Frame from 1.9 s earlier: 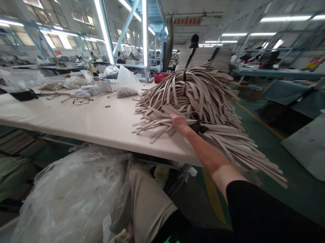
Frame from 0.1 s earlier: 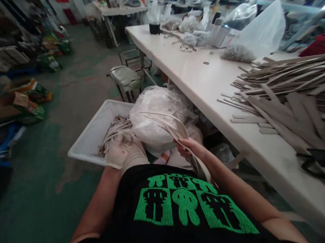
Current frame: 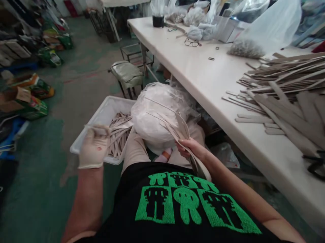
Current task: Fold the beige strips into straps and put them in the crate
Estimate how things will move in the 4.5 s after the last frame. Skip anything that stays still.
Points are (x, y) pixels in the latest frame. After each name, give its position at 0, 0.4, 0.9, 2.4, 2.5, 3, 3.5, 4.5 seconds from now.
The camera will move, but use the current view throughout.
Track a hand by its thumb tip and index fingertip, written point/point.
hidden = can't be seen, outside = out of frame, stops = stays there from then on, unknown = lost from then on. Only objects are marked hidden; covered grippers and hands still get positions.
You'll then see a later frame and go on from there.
bunch of beige strips: (185, 140) (170, 145) (159, 149) (157, 147) (157, 147) (152, 146) stops
clear plastic sleeve: (122, 136) (111, 141) (130, 143) (129, 142) (130, 141) (128, 144) (123, 149) (132, 145)
right hand: (179, 141)/(179, 146) (162, 150)/(166, 152) (151, 158)/(152, 153) (150, 154)/(151, 151) (150, 154)/(151, 151) (146, 154)/(146, 152) (144, 154)/(147, 153) (147, 154)/(147, 153)

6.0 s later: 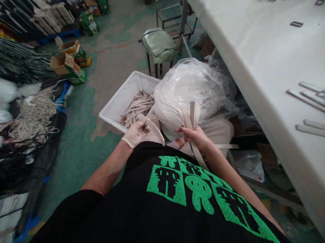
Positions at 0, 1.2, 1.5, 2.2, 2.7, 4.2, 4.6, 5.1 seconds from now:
bunch of beige strips: (192, 132) (183, 127) (201, 129) (206, 114) (210, 116) (209, 122) (204, 127) (207, 128)
beige strip: (155, 128) (164, 133) (164, 138) (171, 145) (185, 126) (110, 77) hidden hidden
clear plastic sleeve: (147, 122) (152, 127) (159, 135) (171, 145) (185, 126) (110, 77) hidden hidden
left hand: (147, 120)/(145, 121) (160, 128)/(167, 135) (136, 116)/(141, 113) (179, 135)/(179, 135) (190, 123)/(192, 117) (110, 79)/(109, 73) (181, 116)/(181, 115) (196, 126)/(194, 125)
right hand: (179, 129)/(176, 132) (169, 132)/(174, 135) (188, 135)/(187, 137) (195, 112)/(192, 113) (196, 113)/(193, 112) (198, 117)/(195, 116) (193, 123)/(187, 129) (198, 126)/(189, 127)

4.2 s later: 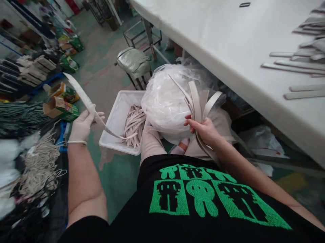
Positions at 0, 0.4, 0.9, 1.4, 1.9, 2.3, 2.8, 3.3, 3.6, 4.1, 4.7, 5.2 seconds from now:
bunch of beige strips: (199, 122) (196, 128) (200, 128) (219, 131) (221, 128) (215, 128) (199, 125) (189, 129) (188, 123) (188, 125) (219, 135) (211, 141)
beige strip: hidden hidden hidden hidden hidden hidden hidden hidden hidden hidden (199, 128) (189, 135)
clear plastic sleeve: hidden hidden hidden hidden (175, 92) (176, 112) (179, 130) (180, 135) (184, 135) (181, 137) (176, 127) (174, 127)
left hand: (94, 113)/(92, 107) (171, 125)/(171, 122) (188, 130)/(186, 129) (183, 103)/(182, 102) (181, 97)/(181, 99) (175, 118)/(176, 119) (179, 138)/(180, 138) (176, 142)/(181, 143) (180, 154)/(182, 146) (187, 139)/(187, 140) (173, 119)/(171, 125) (175, 120)/(171, 123)
right hand: (186, 121)/(185, 119) (184, 128)/(181, 135) (190, 129)/(183, 132) (206, 131)/(205, 141) (212, 125)/(209, 134) (207, 125)/(200, 132) (190, 123)/(188, 124) (180, 132)/(181, 134) (178, 128)/(182, 131) (179, 128)/(182, 131) (207, 137)/(207, 146) (198, 145)/(202, 152)

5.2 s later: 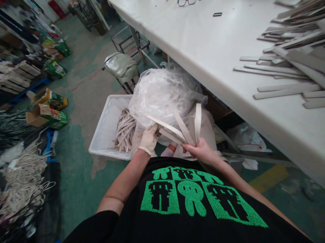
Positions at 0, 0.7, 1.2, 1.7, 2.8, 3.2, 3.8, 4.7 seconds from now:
bunch of beige strips: (192, 141) (186, 135) (165, 135) (153, 143) (157, 140) (161, 140) (159, 141) (169, 136)
beige strip: (173, 136) (166, 136) (146, 141) (133, 154) (138, 149) (140, 147) (140, 146) (149, 145)
clear plastic sleeve: (158, 130) (158, 131) (133, 136) (117, 157) (125, 149) (127, 147) (132, 147) (142, 144)
left hand: (158, 123)/(156, 126) (168, 135)/(166, 135) (146, 142)/(146, 139) (129, 157)/(131, 159) (141, 150)/(143, 150) (138, 148)/(140, 146) (150, 148)/(150, 146) (152, 146)/(153, 145)
right hand: (181, 146)/(185, 152) (175, 141)/(178, 146) (153, 144)/(155, 141) (147, 154)/(149, 151) (152, 150)/(155, 147) (154, 149)/(158, 147) (155, 149)/(159, 147) (160, 142)/(162, 141)

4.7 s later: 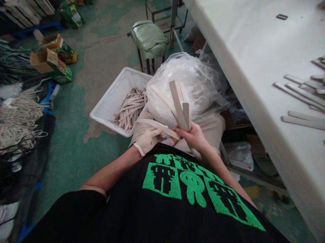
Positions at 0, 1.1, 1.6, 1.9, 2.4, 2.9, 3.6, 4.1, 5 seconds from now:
bunch of beige strips: (185, 126) (201, 121) (213, 103) (221, 103) (222, 104) (225, 106) (220, 125) stops
beige strip: (161, 128) (155, 138) (170, 147) (170, 148) (189, 121) (159, 141) (115, 72) hidden hidden
clear plastic sleeve: (155, 124) (155, 138) (170, 147) (170, 148) (189, 121) (159, 141) (115, 72) hidden hidden
left hand: (165, 129)/(165, 129) (149, 110)/(151, 107) (176, 132)/(178, 131) (177, 134)/(178, 135) (189, 129)/(187, 133) (152, 133)/(155, 139) (116, 85)/(115, 77) (174, 98)/(173, 90) (182, 90)/(181, 91)
right hand: (174, 129)/(175, 129) (189, 124)/(182, 122) (200, 101)/(196, 101) (208, 99)/(199, 98) (200, 107)/(200, 110) (206, 103)/(207, 107) (207, 120)/(205, 120) (215, 122)/(206, 120) (214, 122)/(204, 121)

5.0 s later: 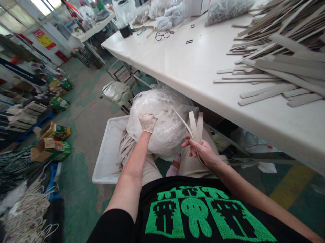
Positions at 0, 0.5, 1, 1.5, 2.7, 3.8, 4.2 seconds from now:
bunch of beige strips: (197, 139) (185, 140) (169, 142) (172, 139) (217, 167) (202, 160) (195, 159)
beige strip: hidden hidden hidden hidden (187, 160) (181, 155) (176, 157)
clear plastic sleeve: (150, 115) (152, 136) (154, 150) (160, 150) (162, 146) (164, 146) (161, 147)
left hand: (156, 118)/(156, 120) (152, 142)/(152, 143) (157, 157)/(159, 156) (154, 157)/(155, 154) (161, 138)/(162, 142) (173, 150)/(172, 149) (171, 155)/(171, 151)
right hand: (188, 139)/(184, 139) (175, 141)/(173, 140) (157, 146)/(159, 146) (161, 145)/(165, 142) (204, 176)/(211, 181) (192, 166)/(200, 174) (184, 159)/(190, 170)

